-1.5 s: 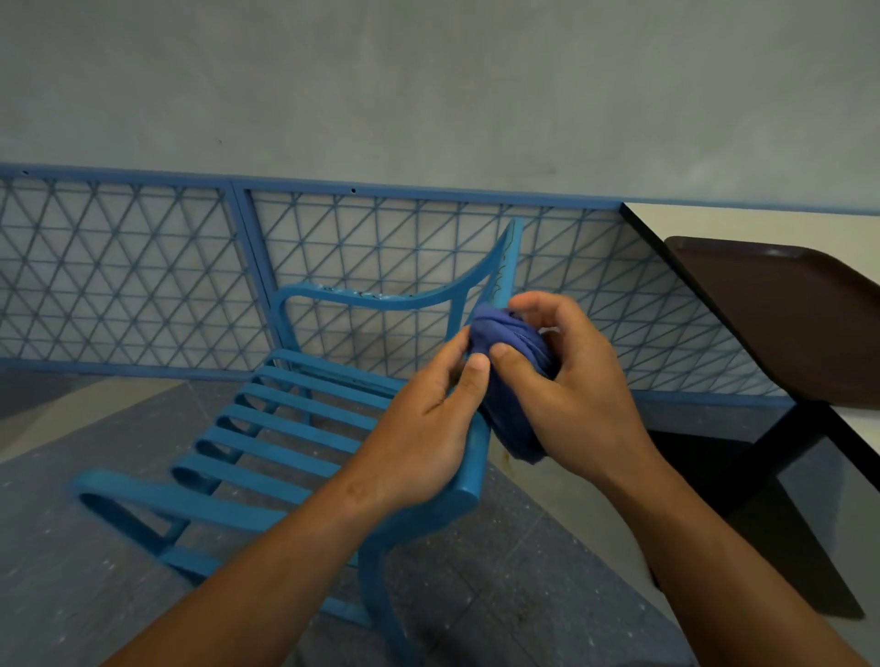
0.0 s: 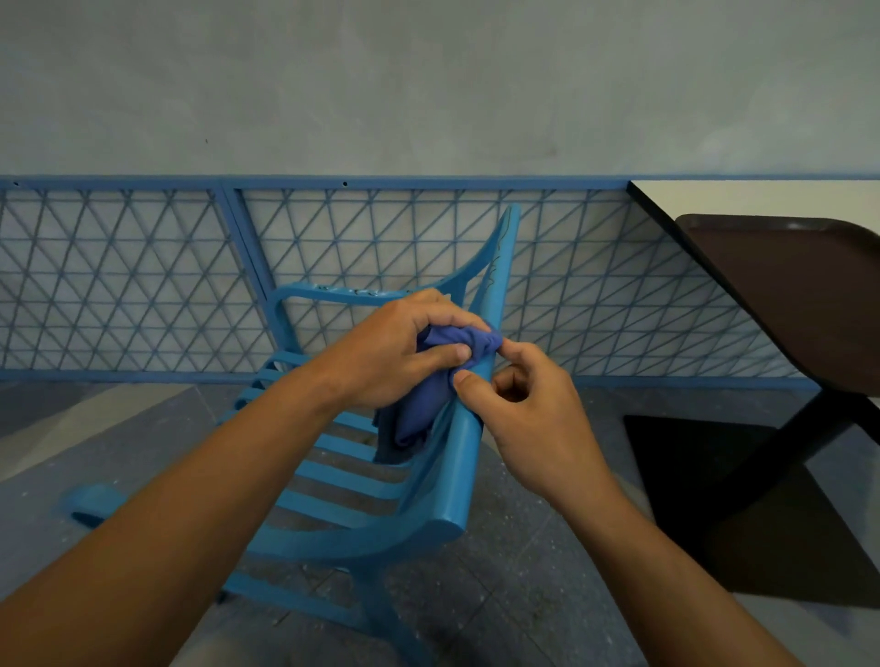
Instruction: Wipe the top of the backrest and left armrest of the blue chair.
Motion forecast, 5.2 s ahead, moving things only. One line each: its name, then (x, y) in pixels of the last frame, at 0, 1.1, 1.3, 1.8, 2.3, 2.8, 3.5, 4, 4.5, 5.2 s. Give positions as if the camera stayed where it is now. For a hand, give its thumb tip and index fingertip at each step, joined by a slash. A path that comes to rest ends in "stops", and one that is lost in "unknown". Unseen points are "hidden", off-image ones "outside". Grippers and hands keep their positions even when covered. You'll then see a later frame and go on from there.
blue slatted metal chair: (378, 474) (403, 453) (394, 452) (420, 435) (413, 444) (426, 431) (430, 423) (415, 434) (433, 425) (434, 421)
purple-blue cloth: (429, 385) (454, 334) (438, 367) (463, 311) (454, 359) (475, 294) (476, 290) (464, 337) (477, 286) (474, 287)
left hand: (466, 352)/(492, 328) (483, 295)/(497, 285) (472, 323)/(491, 306) (489, 272)/(499, 264) (479, 314)/(493, 301) (492, 260)/(504, 257) (497, 253)/(504, 253) (490, 289)/(498, 285) (501, 247)/(498, 253) (501, 243)/(500, 246)
right hand: (460, 370)/(473, 350) (467, 375)/(491, 327) (465, 376)/(491, 329) (480, 333)/(489, 303) (474, 327)/(480, 312) (477, 331)/(485, 310) (482, 331)/(492, 299) (481, 332)/(488, 297) (483, 330)/(498, 297) (483, 331)/(498, 297)

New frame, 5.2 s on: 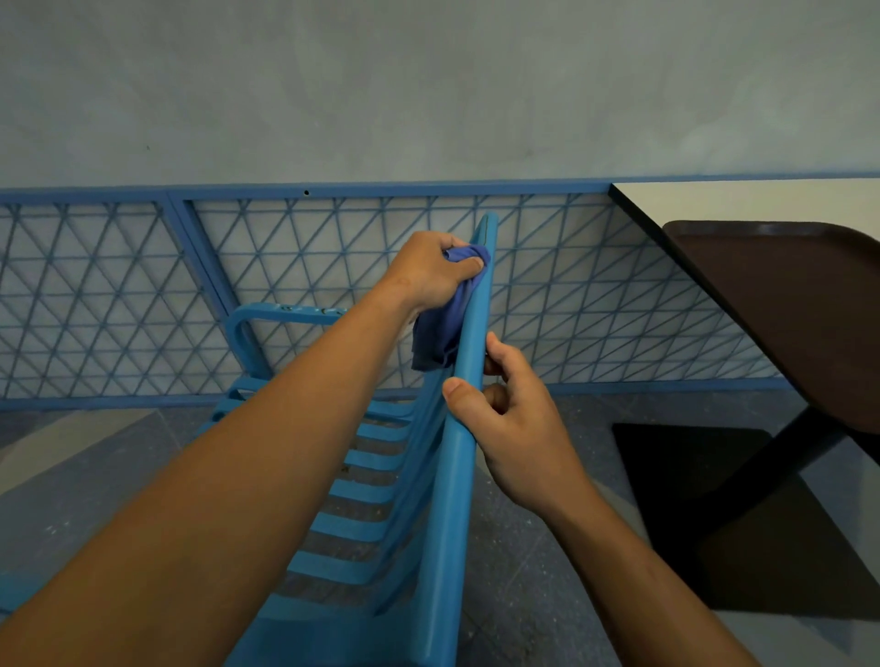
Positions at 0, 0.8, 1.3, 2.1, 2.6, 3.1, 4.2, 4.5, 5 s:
blue slatted metal chair: (392, 495) (374, 518) (376, 522) (359, 533) (360, 528) (320, 551) (293, 567) (324, 516) (332, 509)
purple-blue cloth: (444, 314) (426, 378) (439, 353) (512, 348) (541, 366) (544, 364) (463, 378) (494, 311) (506, 342)
left hand: (472, 264)/(472, 267) (471, 320)/(463, 321) (475, 298)/(469, 302) (477, 330)/(508, 311) (496, 424)/(469, 388) (453, 481)/(462, 414) (414, 392)/(458, 376) (470, 390)/(467, 330) (467, 397)/(481, 346)
right hand: (448, 384)/(468, 332) (458, 390)/(455, 342) (451, 395)/(461, 342) (492, 344)/(504, 286) (547, 362)/(541, 317) (547, 359)/(536, 315) (446, 403)/(448, 373) (476, 309)/(475, 303) (515, 348)/(505, 321)

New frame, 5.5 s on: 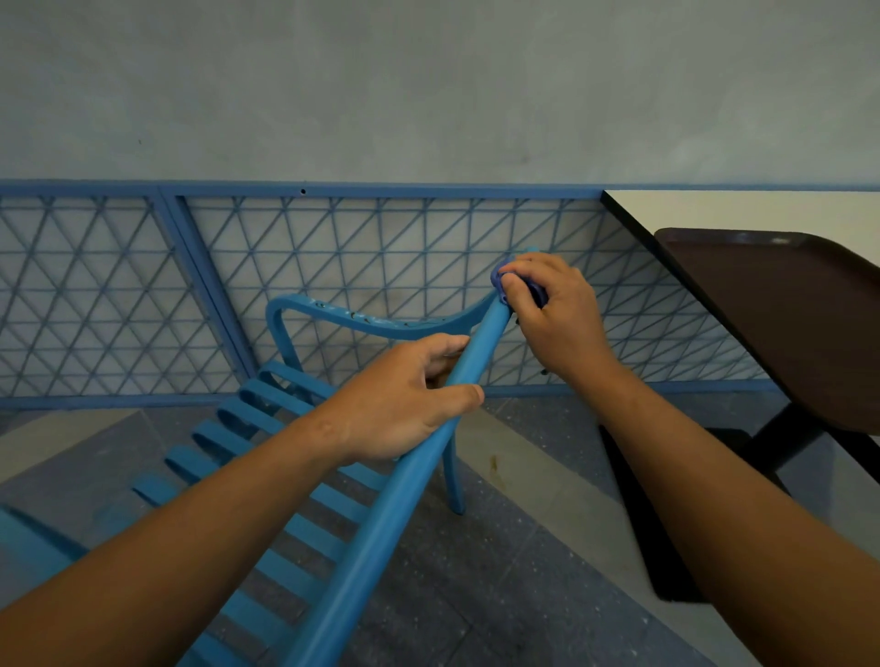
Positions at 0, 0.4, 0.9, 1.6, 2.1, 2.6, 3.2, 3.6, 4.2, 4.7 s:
blue slatted metal chair: (346, 502) (350, 511) (341, 517) (361, 478) (365, 465) (367, 461) (369, 467) (366, 465) (365, 473) (335, 520)
purple-blue cloth: (520, 286) (507, 323) (505, 320) (533, 304) (544, 304) (538, 288) (549, 269) (530, 281) (530, 284) (520, 278)
left hand: (484, 388)/(483, 334) (483, 383)/(494, 336) (492, 373)/(494, 330) (511, 333)/(516, 305) (512, 332)/(511, 300) (513, 332)/(519, 303) (516, 328)/(518, 308) (515, 325)/(511, 301) (513, 327)/(513, 308) (484, 434)/(483, 365)
right hand: (512, 277)/(501, 276) (495, 320)/(488, 311) (496, 311)/(485, 307) (529, 299)/(522, 289) (557, 280)/(550, 275) (527, 272)/(520, 269) (520, 244)/(515, 251) (513, 264)/(505, 266) (509, 272)/(502, 274) (499, 278)/(498, 284)

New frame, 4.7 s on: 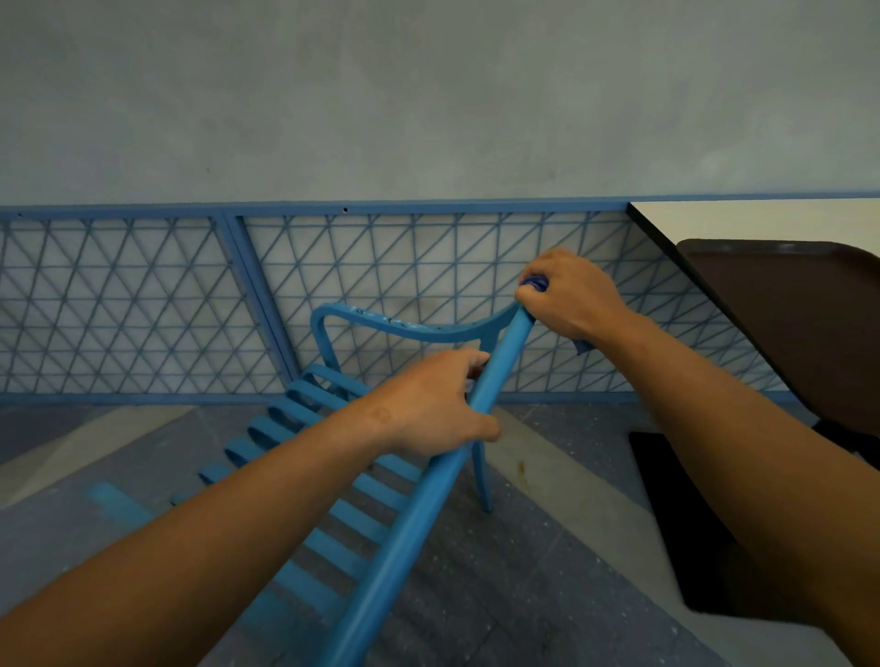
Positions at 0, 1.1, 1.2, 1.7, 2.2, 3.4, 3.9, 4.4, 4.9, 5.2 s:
blue slatted metal chair: (378, 492) (399, 507) (394, 503) (402, 493) (395, 452) (418, 481) (394, 495) (406, 494) (425, 484) (430, 488)
purple-blue cloth: (540, 289) (560, 327) (555, 332) (565, 369) (641, 358) (585, 489) (452, 469) (475, 483) (557, 522) (584, 540)
left hand: (505, 424)/(505, 365) (460, 465)/(520, 386) (435, 467)/(502, 387) (434, 420)/(460, 410) (520, 356)/(504, 395) (414, 366)/(380, 417) (406, 380)/(390, 416) (413, 380)/(406, 410) (458, 453)/(455, 421) (491, 460)/(486, 478)
right hand: (521, 289)/(521, 294) (543, 329)/(556, 338) (539, 335)/(557, 346) (547, 361)/(541, 350) (629, 315)/(617, 324) (558, 442)/(576, 468) (413, 452)/(435, 457) (441, 464)/(474, 472) (516, 498)/(515, 496) (550, 508)/(533, 496)

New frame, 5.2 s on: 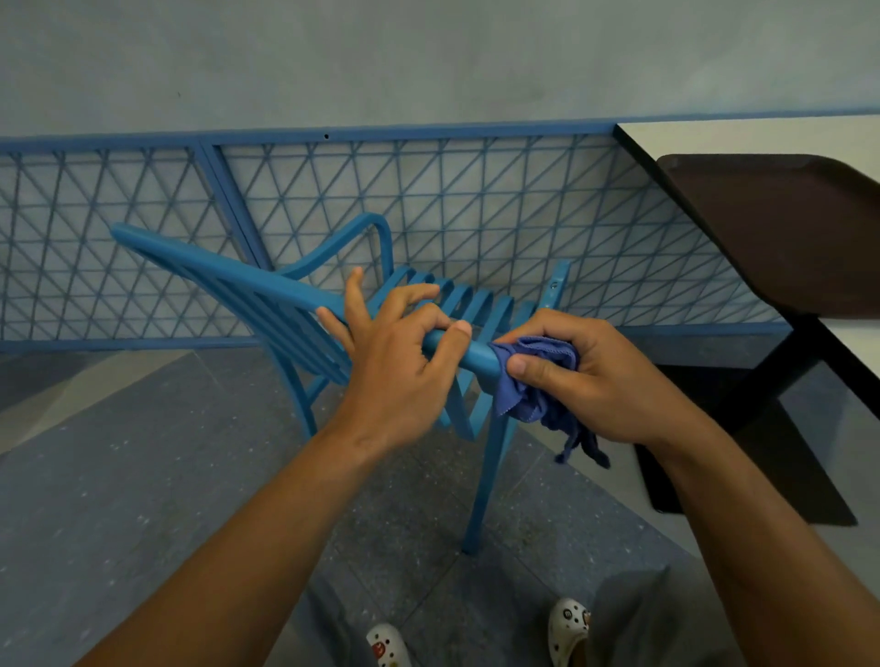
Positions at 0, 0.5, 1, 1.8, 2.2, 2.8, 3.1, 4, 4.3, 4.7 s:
blue slatted metal chair: (406, 351) (391, 353) (375, 344) (376, 337) (397, 320) (394, 316) (387, 319) (388, 330) stops
purple-blue cloth: (539, 385) (457, 397) (402, 407) (396, 406) (378, 387) (299, 360) (300, 363) (353, 393) (395, 406) (332, 403)
left hand: (460, 324)/(457, 346) (389, 339)/(389, 359) (327, 328)/(240, 292) (307, 321)/(277, 298) (315, 300)/(294, 265) (274, 277)/(266, 240) (264, 267)/(262, 258) (261, 313)/(289, 281) (269, 319)/(301, 332) (276, 318)/(293, 346)
right hand: (510, 360)/(497, 354) (428, 382)/(436, 383) (380, 387)/(372, 375) (358, 383)/(359, 390) (349, 364)/(347, 367) (280, 333)/(289, 336) (284, 339)/(281, 328) (346, 379)/(343, 367) (393, 387)/(388, 376) (335, 397)/(336, 366)

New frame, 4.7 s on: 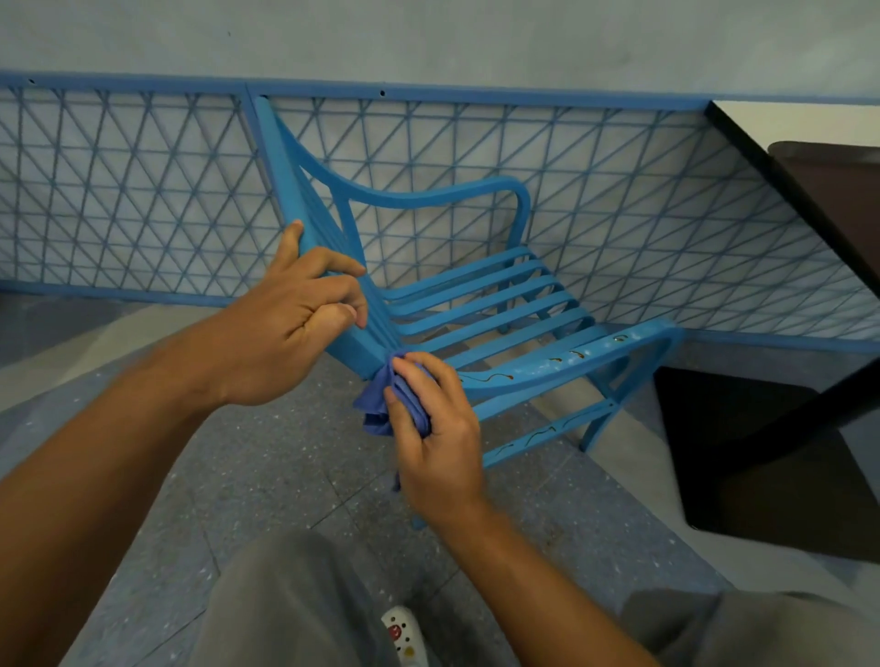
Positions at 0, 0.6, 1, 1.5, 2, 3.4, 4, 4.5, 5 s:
purple-blue cloth: (392, 399) (391, 404) (412, 402) (417, 406) (436, 410) (440, 414) (467, 416) (478, 415) (484, 409)
left hand: (346, 301)/(359, 333) (347, 299)/(357, 333) (394, 328)/(358, 343) (393, 337)/(376, 345) (385, 323)/(374, 345) (403, 357)/(381, 348) (411, 361)/(376, 344) (436, 364)/(427, 359) (457, 374)/(445, 364)
right hand: (396, 393)/(399, 358) (393, 406)/(410, 363) (414, 413)/(422, 366) (417, 407)/(423, 366) (432, 389)/(433, 374) (443, 404)/(443, 373) (467, 407)/(468, 375) (480, 413)/(483, 382) (487, 405)/(487, 376)

